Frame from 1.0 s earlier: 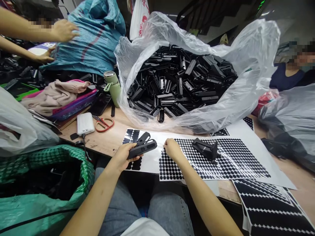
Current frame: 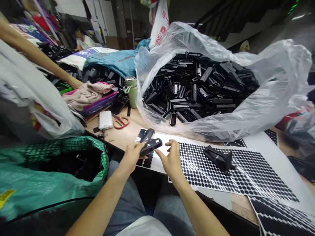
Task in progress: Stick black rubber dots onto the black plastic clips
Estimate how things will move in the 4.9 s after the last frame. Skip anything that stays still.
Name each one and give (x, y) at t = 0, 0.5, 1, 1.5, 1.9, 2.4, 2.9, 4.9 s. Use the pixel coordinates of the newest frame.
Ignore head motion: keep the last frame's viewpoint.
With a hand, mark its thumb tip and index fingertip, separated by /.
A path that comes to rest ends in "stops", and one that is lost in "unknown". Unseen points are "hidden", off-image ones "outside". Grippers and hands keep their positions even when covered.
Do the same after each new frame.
black plastic clip: hidden hidden hidden hidden (139, 131) (137, 133) (135, 133) (173, 151)
left hand: (142, 143)/(143, 148) (137, 126)/(133, 125) (172, 118)/(170, 115) unknown
right hand: (160, 149)/(165, 146) (168, 151)/(171, 150) (181, 154)/(182, 154) (155, 140)/(156, 139) (156, 139)/(157, 139) (154, 140)/(157, 139) (155, 139)/(154, 139) (179, 154)/(179, 152)

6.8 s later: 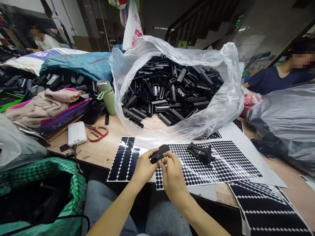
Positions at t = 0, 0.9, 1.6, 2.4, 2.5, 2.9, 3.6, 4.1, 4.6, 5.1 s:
black plastic clip: (159, 154) (156, 162) (156, 164) (153, 160) (151, 160) (150, 160) (146, 163) (144, 155) (142, 152) (141, 149)
black plastic clip: hidden hidden hidden hidden hidden hidden hidden (138, 171) (143, 166) (141, 163)
left hand: (159, 160)/(160, 149) (161, 168)/(162, 156) (162, 171)/(162, 156) (151, 166)/(151, 157) (148, 164)/(149, 156) (142, 161)/(147, 155) (142, 164)/(147, 157) (130, 158)/(137, 155) (131, 156)/(134, 154) (130, 155)/(133, 153)
right hand: (163, 164)/(160, 166) (162, 159)/(163, 164) (162, 160)/(162, 165) (165, 148)/(167, 148) (166, 145)/(166, 146) (165, 144)/(165, 146) (153, 159)/(155, 163) (147, 162)/(151, 149) (150, 168)/(154, 149) (146, 161)/(149, 151)

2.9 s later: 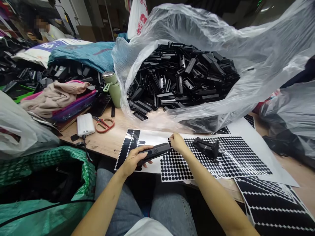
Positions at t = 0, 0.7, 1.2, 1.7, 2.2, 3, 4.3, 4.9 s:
black plastic clip: (155, 152) (151, 155) (150, 147) (148, 145) (146, 142) (133, 133) stops
black plastic clip: hidden hidden (144, 162) (149, 158) (147, 155) (146, 152) (151, 152) (127, 141)
left hand: (148, 153)/(153, 147) (148, 156)/(153, 149) (136, 150)/(143, 147) (137, 147)/(140, 146) (136, 146)/(139, 145) (142, 147)/(140, 146) (150, 147)/(148, 145) (122, 139)/(120, 139)
right hand: (171, 137)/(171, 140) (159, 151)/(160, 155) (153, 154)/(157, 142) (156, 159)/(160, 142) (152, 153)/(154, 144) (166, 149)/(166, 149) (159, 133)/(161, 132) (148, 143)/(149, 142)

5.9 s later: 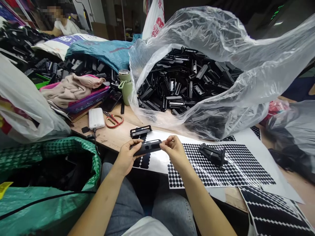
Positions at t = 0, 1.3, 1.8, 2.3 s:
black plastic clip: (141, 131) (139, 129) (114, 129) hidden
black plastic clip: (147, 147) (141, 134) (118, 132) hidden
left hand: (142, 143)/(142, 141) (141, 139)/(144, 136) (114, 138)/(115, 136) (125, 122)/(119, 114)
right hand: (161, 143)/(168, 140) (166, 145)/(173, 145) unknown

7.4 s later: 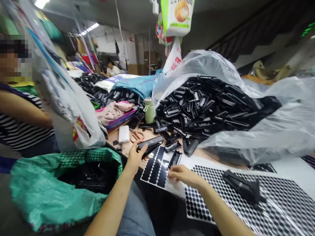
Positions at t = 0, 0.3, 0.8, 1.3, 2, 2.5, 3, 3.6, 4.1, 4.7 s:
black plastic clip: (150, 145) (148, 150) (173, 163) (176, 166) (159, 155) (149, 156) (158, 161) (164, 165) (166, 165) (171, 166)
left hand: (148, 143)/(145, 140) (145, 150)/(141, 147) (170, 162)/(167, 157) (176, 168)/(171, 160) (159, 159)/(153, 153) (149, 159)/(144, 154) (162, 164)/(158, 156) (168, 168)/(163, 161) (170, 170)/(165, 162) (168, 167)/(163, 160)
right hand: (169, 168)/(170, 173) (179, 156)/(178, 157) (188, 175)/(189, 177) (186, 161)/(186, 165) (175, 158)/(175, 158) (168, 159)/(169, 158) (164, 159)/(165, 163) (169, 164)/(170, 168) (171, 165)/(171, 168) (174, 162)/(182, 157)

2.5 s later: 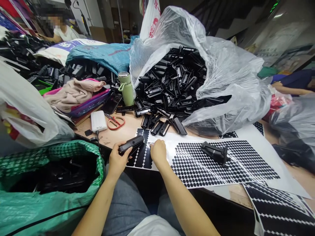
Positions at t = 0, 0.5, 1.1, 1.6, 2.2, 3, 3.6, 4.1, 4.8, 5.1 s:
black plastic clip: (131, 145) (142, 150) (148, 152) (151, 152) (156, 151) (149, 144) (157, 152) (158, 153) (137, 143) (136, 145)
left hand: (132, 148)/(126, 143) (146, 151)/(141, 144) (153, 155)/(148, 147) (155, 156)/(149, 148) (153, 154)/(147, 147) (150, 145)/(147, 140) (162, 157)/(159, 146) (162, 158)/(161, 147) (137, 148)/(134, 140) (137, 149)/(133, 142)
right hand: (152, 144)/(153, 143) (148, 146)/(149, 150) (154, 150)/(155, 154) (156, 150)/(157, 154) (159, 147)/(167, 140) (175, 140)/(176, 142) (169, 148)/(169, 152) (167, 150)/(167, 154) (150, 148)/(153, 146) (152, 146)/(154, 144)

